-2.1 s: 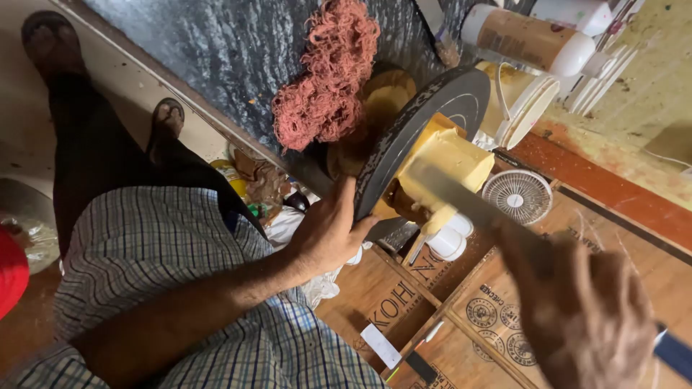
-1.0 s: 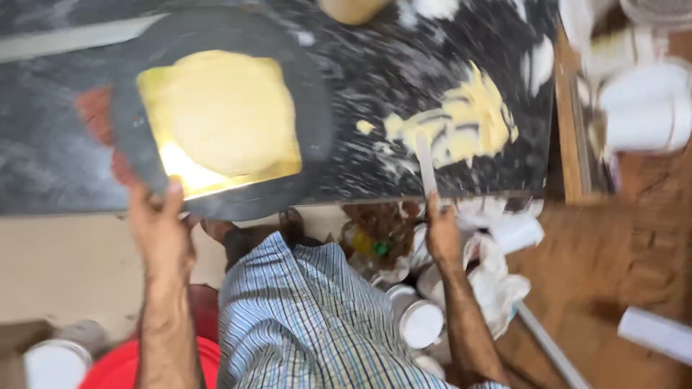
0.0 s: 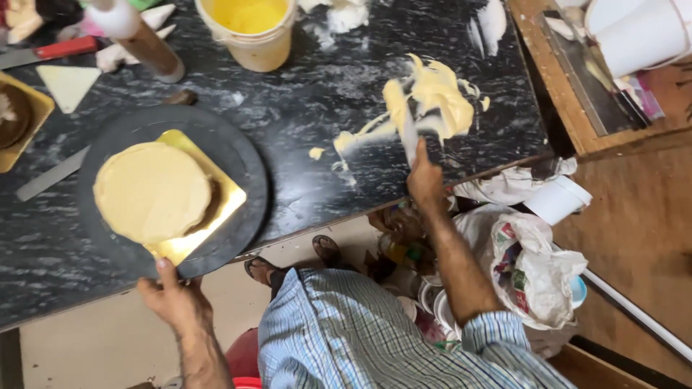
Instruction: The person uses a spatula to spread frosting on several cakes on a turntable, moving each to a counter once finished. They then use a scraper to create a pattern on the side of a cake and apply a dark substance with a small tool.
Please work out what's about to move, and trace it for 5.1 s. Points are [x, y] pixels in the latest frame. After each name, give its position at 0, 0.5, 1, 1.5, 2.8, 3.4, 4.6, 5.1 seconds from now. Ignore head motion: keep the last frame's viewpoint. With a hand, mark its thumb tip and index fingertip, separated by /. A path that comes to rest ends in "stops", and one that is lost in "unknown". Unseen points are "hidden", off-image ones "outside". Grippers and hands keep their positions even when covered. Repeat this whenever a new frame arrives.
blue-handled metal spatula: [413, 149] [398, 184] [394, 220] [415, 187] [128, 138] [209, 190] [436, 160] [449, 190]
round dark cake turntable: [173, 192] [165, 189] [159, 186] [157, 192] [203, 142] [158, 168] [189, 180] [234, 171]
yellow frosted cake on gold board: [158, 194] [154, 191] [144, 190] [139, 186] [208, 135] [163, 165] [169, 180] [240, 153]
left hand: [161, 258]/[158, 262] [149, 259]/[138, 255] [148, 261]/[142, 259] [151, 263]/[148, 267] [237, 200]/[229, 195] [176, 194]/[148, 187] [198, 248]/[178, 251] [186, 234]/[184, 236]
right hand: [414, 156]/[423, 134] [395, 207]/[397, 177] [403, 229]/[397, 218] [424, 197]/[415, 186] [115, 138]/[132, 135] [219, 193]/[201, 192] [447, 176]/[436, 156] [457, 199]/[447, 182]

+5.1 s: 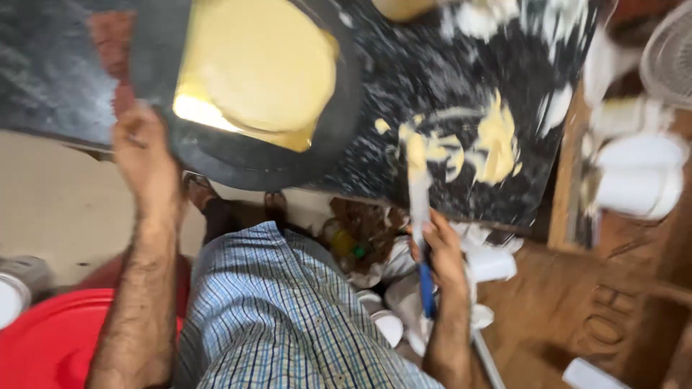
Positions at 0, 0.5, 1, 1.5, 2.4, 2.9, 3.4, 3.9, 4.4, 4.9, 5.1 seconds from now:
blue-handled metal spatula: [421, 216] [337, 36] outside [270, 25] outside outside [314, 165] [431, 213] [392, 217] [377, 215] [374, 217]
round dark cake turntable: [247, 78] [314, 80] [320, 72] [310, 62] [308, 51] [303, 66] [248, 63] [312, 94] [307, 101] [305, 101] [295, 99]
yellow frosted cake on gold board: [265, 65] [331, 83] [345, 68] [330, 63] [328, 57] [320, 77] [237, 72] [347, 111] [358, 116] [365, 119] [344, 106]
left hand: [154, 110]/[146, 110] [285, 163]/[282, 157] [282, 146]/[280, 140] [262, 125]/[255, 124] [263, 138]/[254, 128] [257, 146]/[246, 134] [183, 102]/[142, 74] [244, 145]/[231, 127] [218, 96]/[205, 72] [267, 221]/[231, 174] [320, 266]/[325, 218]
right hand: [425, 227]/[421, 208] [384, 45]/[337, 22] outside/[230, 5] [279, 10]/[264, 16] outside outside [341, 197]/[287, 153] [416, 263]/[432, 232] [398, 232]/[404, 198] [382, 237]/[389, 206] [376, 239]/[388, 208]

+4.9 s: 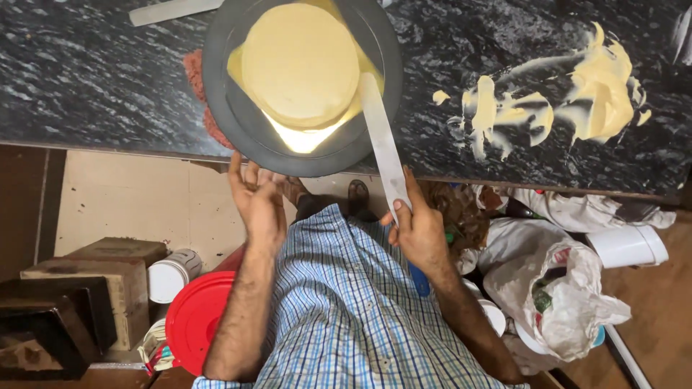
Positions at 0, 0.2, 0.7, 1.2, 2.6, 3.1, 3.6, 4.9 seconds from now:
blue-handled metal spatula: [391, 178] [386, 180] [376, 181] [373, 182] [310, 53] hidden hidden [74, 87]
round dark cake turntable: [303, 78] [299, 79] [304, 84] [304, 79] [241, 84] stops
yellow frosted cake on gold board: [299, 68] [298, 67] [304, 75] [308, 75] [89, 66] [111, 31] stops
left hand: [286, 192]/[254, 155] [345, 235]/[348, 189] [332, 222]/[334, 191] [327, 201]/[315, 174] [68, 142]/[76, 131] outside outside outside
right hand: [397, 200]/[406, 168] [390, 202]/[402, 170] [375, 218]/[388, 176] [372, 224]/[386, 183] [305, 118]/[307, 61] [326, 95]/[337, 61] [224, 112]/[229, 95] [75, 136]/[91, 123]

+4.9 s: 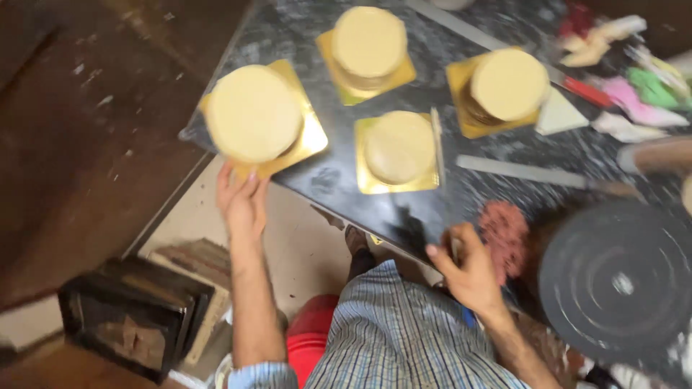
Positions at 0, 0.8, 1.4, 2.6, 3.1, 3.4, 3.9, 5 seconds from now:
blue-handled metal spatula: [443, 211] outside [691, 378] [637, 334] outside [636, 338] outside outside
round dark cake turntable: [622, 283] [622, 283] [622, 283] [667, 279] [668, 286] [677, 300] outside outside
yellow frosted cake on gold board: [257, 115] [478, 227] [508, 223] [546, 230] [581, 233] [574, 236] [591, 230] [612, 254]
left hand: [253, 180]/[232, 164] [475, 289]/[464, 260] [505, 294]/[484, 258] [536, 293]/[511, 261] [539, 293]/[520, 263] [538, 292]/[518, 262] [556, 316]/[498, 269] [584, 294]/[559, 218]
right hand: [427, 246]/[440, 239] outside outside [632, 347]/[660, 335] [683, 376]/outside [625, 358]/[643, 340] [688, 376]/outside [641, 295]/outside

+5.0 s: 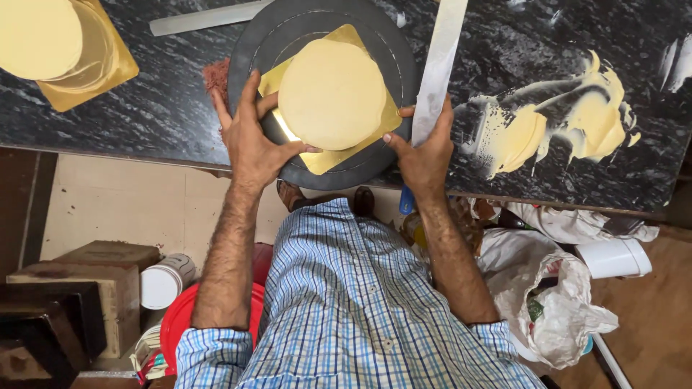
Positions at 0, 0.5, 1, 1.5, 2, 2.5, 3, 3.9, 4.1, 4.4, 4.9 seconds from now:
blue-handled metal spatula: [428, 108] [454, 145] [496, 193] [536, 200] [287, 48] [261, 35] [330, 135] [481, 197] [525, 191] [488, 210] [564, 116]
round dark cake turntable: [324, 92] [324, 92] [282, 115] [232, 108] [312, 82] [320, 73] [305, 85] [343, 100] [318, 99] [297, 88] [315, 93]
yellow frosted cake on gold board: [331, 97] [290, 113] [234, 99] [309, 90] [336, 70] [323, 67] [337, 72] [282, 88] [275, 90] [289, 79] [379, 89]
left hand: [322, 148]/[254, 71] [271, 170]/[209, 128] [227, 170]/[215, 159] [246, 170]/[239, 156] [288, 140]/[286, 138] [277, 121]/[265, 112] [265, 83]/[245, 56] [239, 128]/[231, 117] [210, 129]/[204, 119] [292, 158]/[264, 142] [323, 148]/[305, 141]
right hand: [386, 135]/[441, 89] [441, 175]/[453, 150] [502, 221]/[504, 199] [547, 225]/[541, 193] [297, 41]/[284, 50] [253, 32]/[260, 25] [345, 149]/[317, 135] [490, 206]/[498, 191] [524, 212]/[521, 188] [494, 209]/[494, 190] [580, 129]/[566, 84]

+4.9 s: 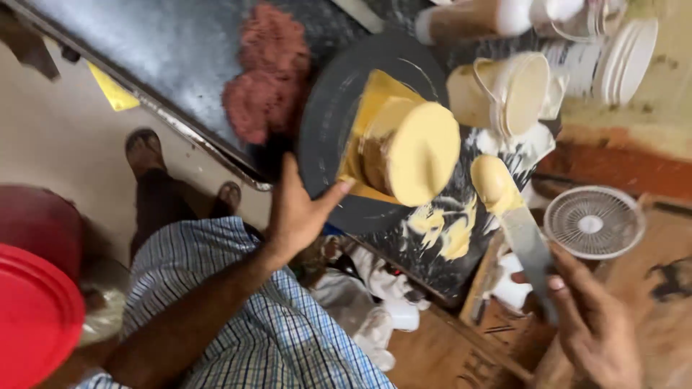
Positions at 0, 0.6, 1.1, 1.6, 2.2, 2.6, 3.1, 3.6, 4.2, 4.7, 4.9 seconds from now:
blue-handled metal spatula: [537, 265] [474, 128] [472, 130] [502, 310] [433, 259] [434, 261] [425, 279] [549, 226] [483, 150] [493, 259] [510, 329]
round dark cake turntable: [373, 132] [378, 96] [374, 85] [408, 177] [365, 156] [339, 142] [388, 156] [399, 153] [387, 131] [395, 151] [412, 188]
yellow frosted cake on gold board: [407, 149] [409, 121] [402, 109] [436, 197] [371, 147] [344, 130] [406, 155] [432, 179] [419, 150] [424, 172] [440, 208]
left hand: [346, 182]/[316, 157] [358, 167]/[336, 153] [352, 147]/[329, 133] [365, 180]/[341, 154] [332, 235]/[292, 208] [294, 209]/[253, 182] [367, 240]/[328, 202] [377, 229]/[344, 190] [372, 207]/[352, 182] [370, 186]/[347, 156] [375, 196]/[352, 162]
right hand: [546, 279]/[545, 246] [515, 130]/[456, 119] [505, 144]/[455, 132] [519, 346]/[511, 313] [430, 277]/[436, 267] [429, 273]/[434, 262] [431, 286]/[428, 268] [593, 267]/[565, 222] [512, 152]/[471, 137] [509, 276]/[472, 242] [551, 366]/[527, 315]

